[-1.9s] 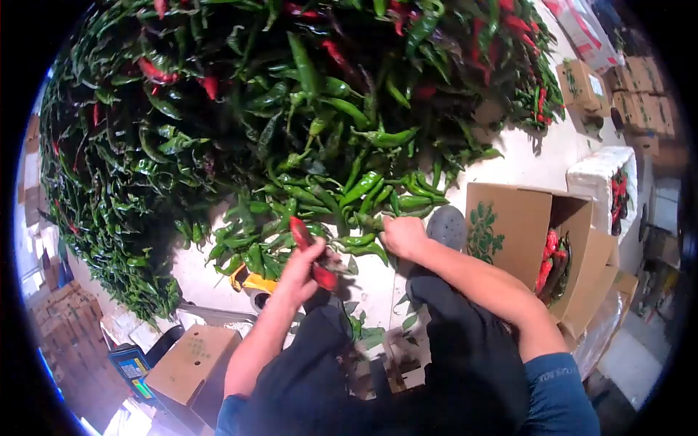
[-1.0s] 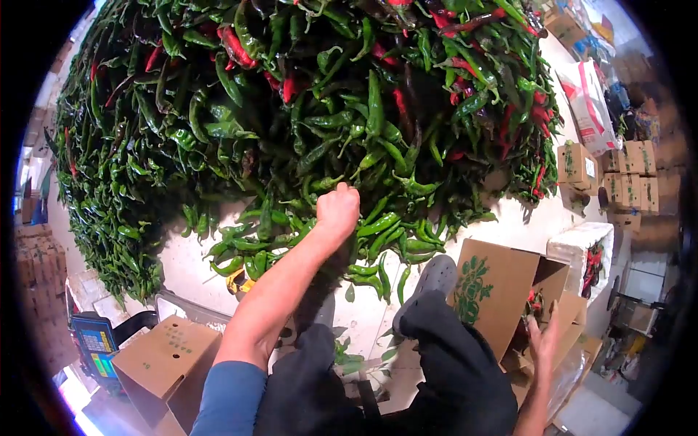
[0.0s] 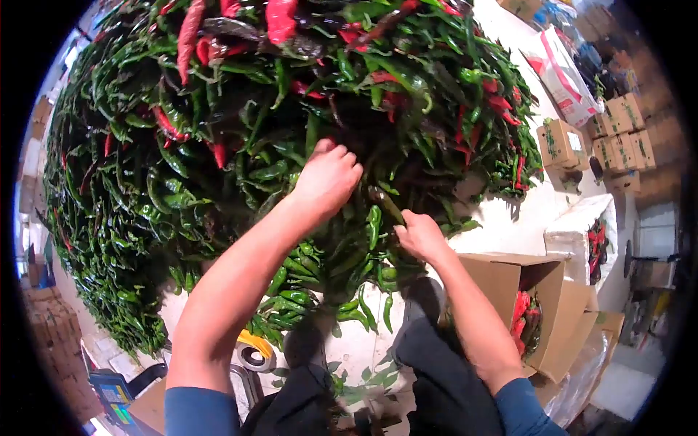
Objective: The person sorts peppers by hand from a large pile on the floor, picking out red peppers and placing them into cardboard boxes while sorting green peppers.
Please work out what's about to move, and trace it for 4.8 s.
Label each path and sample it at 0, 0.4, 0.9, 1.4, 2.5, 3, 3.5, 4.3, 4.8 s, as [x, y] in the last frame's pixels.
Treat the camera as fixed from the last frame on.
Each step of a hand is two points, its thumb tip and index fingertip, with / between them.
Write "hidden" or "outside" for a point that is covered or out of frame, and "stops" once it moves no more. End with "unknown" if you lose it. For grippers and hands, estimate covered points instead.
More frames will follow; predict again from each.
dark reddish-brown pepper: [326, 153] [318, 159] [327, 241] [334, 191] [327, 284] [320, 290] [345, 260] [529, 308] [529, 308]
bunch of dark red peppers: hidden hidden hidden [408, 182] [429, 266] [425, 235] [365, 268] [528, 328] [524, 332]
left hand: [344, 182]/[347, 178] [319, 203]/[329, 187] [311, 258]/[305, 249] [321, 214]/[330, 191] [333, 306]/[326, 274] [334, 297]/[333, 283] [340, 261]/[365, 255] [379, 262]/[380, 246] [349, 290]/[346, 286]
right hand: [399, 227]/[408, 227] [426, 201]/[427, 187] [424, 212]/[422, 198] [401, 198]/[406, 182] [419, 250]/[424, 254] [418, 219]/[414, 219] [353, 298]/[362, 264] [526, 331]/[541, 311] [440, 300]/[446, 278]

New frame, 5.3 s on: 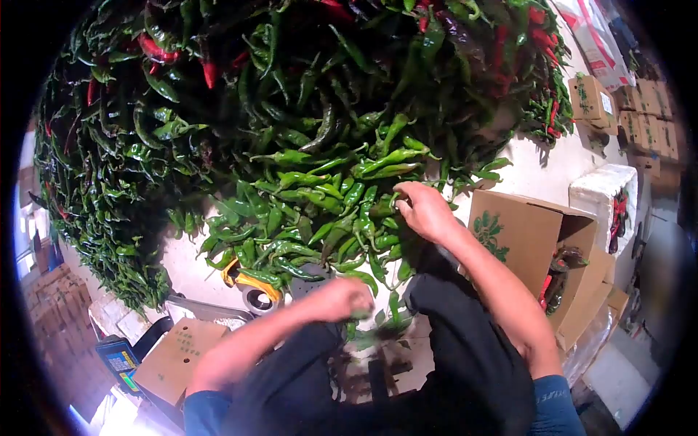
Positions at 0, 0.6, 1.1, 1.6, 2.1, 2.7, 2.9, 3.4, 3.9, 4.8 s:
large green pepper: hidden hidden hidden [443, 168] [410, 182] [474, 168] [476, 167] [474, 190] [501, 202] [309, 173]
left hand: [368, 307]/[371, 303] [359, 250]/[360, 240] [356, 257]/[358, 251] [358, 262]/[358, 257] [376, 213]/[373, 198] [382, 197]/[374, 198] [377, 177]/[373, 173] [363, 350]/[380, 331] [388, 285]/[387, 272] [252, 233]/[236, 222]
right hand: [399, 203]/[398, 188] [403, 183]/[399, 160] [378, 203]/[384, 181] [437, 187]/[437, 172] [415, 216]/[408, 210] [481, 192]/[456, 188] [483, 196]/[455, 190] [481, 227]/[479, 181] [504, 246]/[510, 202] [345, 203]/[314, 183]

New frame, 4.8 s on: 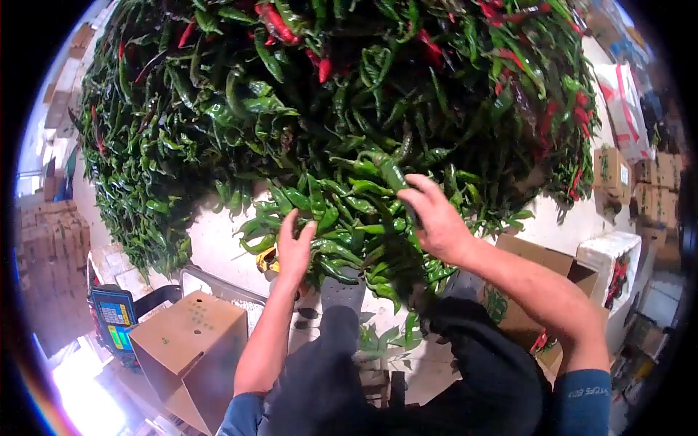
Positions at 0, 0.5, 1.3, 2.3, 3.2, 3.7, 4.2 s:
large green pepper: [397, 183] [373, 173] hidden hidden hidden hidden hidden
bunch of green peppers: [354, 218] [358, 205] [400, 220] [189, 375] stops
green pepper: hidden hidden hidden hidden [408, 209] [593, 266] hidden
left hand: [314, 224]/[295, 211] [348, 208]/[317, 184] [396, 251]/[377, 204] [153, 410]/[141, 396] [353, 205]/[343, 195] [410, 178]/[412, 168] [389, 224]/[387, 218]
right hand: [418, 215]/[402, 192] [371, 217]/[407, 178] [393, 246]/[397, 208] [147, 341]/[139, 275] [427, 223]/[424, 222] [586, 281]/[586, 270] [466, 185]/[472, 128]

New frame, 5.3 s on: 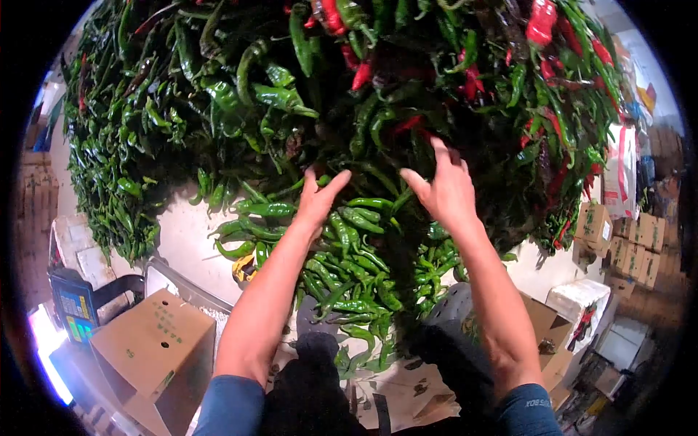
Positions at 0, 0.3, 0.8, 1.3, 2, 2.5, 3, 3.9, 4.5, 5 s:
bunch of green peppers: [369, 213] [372, 214] [394, 251] [399, 243] [430, 273] [549, 360] hidden [155, 393] stops
bunch of green peppers: hidden hidden hidden hidden hidden hidden hidden [326, 300] [334, 279] [350, 254]
left hand: [347, 175]/[323, 161] [377, 222]/[360, 202] [380, 289]/[375, 238] [393, 278]/[381, 226] [429, 311]/[439, 274] [491, 435]/[560, 424] unknown
right hand: [410, 174]/[436, 143] [391, 213]/[411, 175] [406, 273]/[433, 243] [382, 285]/[407, 239] [425, 289]/[421, 273] [507, 372]/[524, 318] unknown

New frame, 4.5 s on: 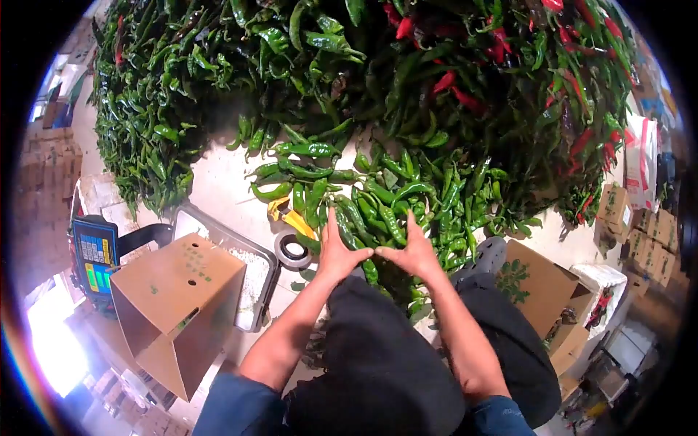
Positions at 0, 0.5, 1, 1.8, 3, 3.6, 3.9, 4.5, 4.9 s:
bunch of green peppers: [371, 218] [387, 196] [387, 200] [423, 178] [160, 338] stops
bunch of green peppers: [302, 174] [302, 174] [302, 174] [302, 174] [302, 174] [327, 178] [331, 174] [326, 151] [180, 178]
left hand: [367, 252]/[328, 207] [380, 212]/[364, 207] [387, 228]/[384, 211] [438, 290]/[416, 157] [275, 199]/[284, 147] [297, 190]/[289, 143] [318, 185]/[299, 148] [314, 160]/[314, 156] [144, 233]/[158, 190]
right hand: [380, 252]/[411, 209] [392, 215]/[427, 188] [385, 235]/[405, 200] [421, 243]/[423, 154] [326, 238]/[347, 197] [332, 224]/[362, 190] [324, 199]/[361, 172] [322, 193]/[332, 172] [210, 253]/[144, 196]

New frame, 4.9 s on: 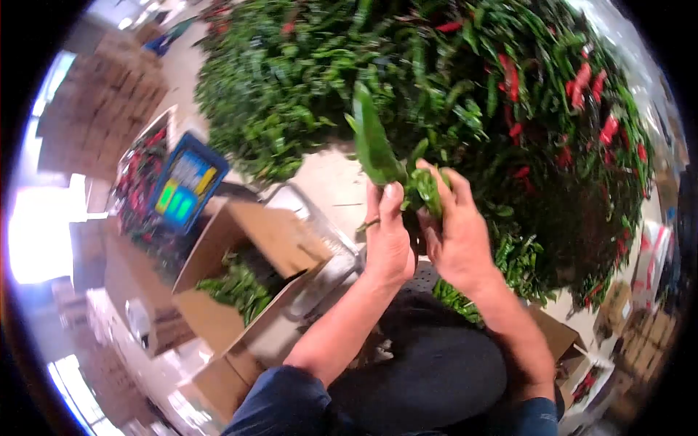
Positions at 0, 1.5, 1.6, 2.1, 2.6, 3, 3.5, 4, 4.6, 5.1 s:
bunch of green peppers: [395, 163] [236, 270] [236, 270] [236, 270] [236, 270] hidden hidden hidden hidden hidden
bunch of green peppers: hidden [411, 175] [410, 175] [411, 200] [379, 189] [205, 289] [246, 283] stops
small green pepper: hidden hidden hidden hidden hidden hidden hidden [419, 171] [443, 204] [444, 190]
left hand: [385, 183]/[385, 162] [401, 153]/[381, 138] [406, 158]/[385, 146] [416, 199]/[406, 183] [389, 234]/[366, 182] [215, 324]/[179, 284] [450, 213]/[432, 178] [426, 183]/[416, 169] [421, 228]/[429, 219] [454, 202]/[436, 186]
right hand: [424, 219]/[425, 164] [428, 183]/[442, 175] [420, 180]/[434, 166] [418, 213]/[424, 179] [393, 222]/[396, 179] [266, 335]/[251, 320] [449, 246]/[472, 219] [465, 211]/[468, 206] [500, 232]/[510, 231] [478, 228]/[493, 225]

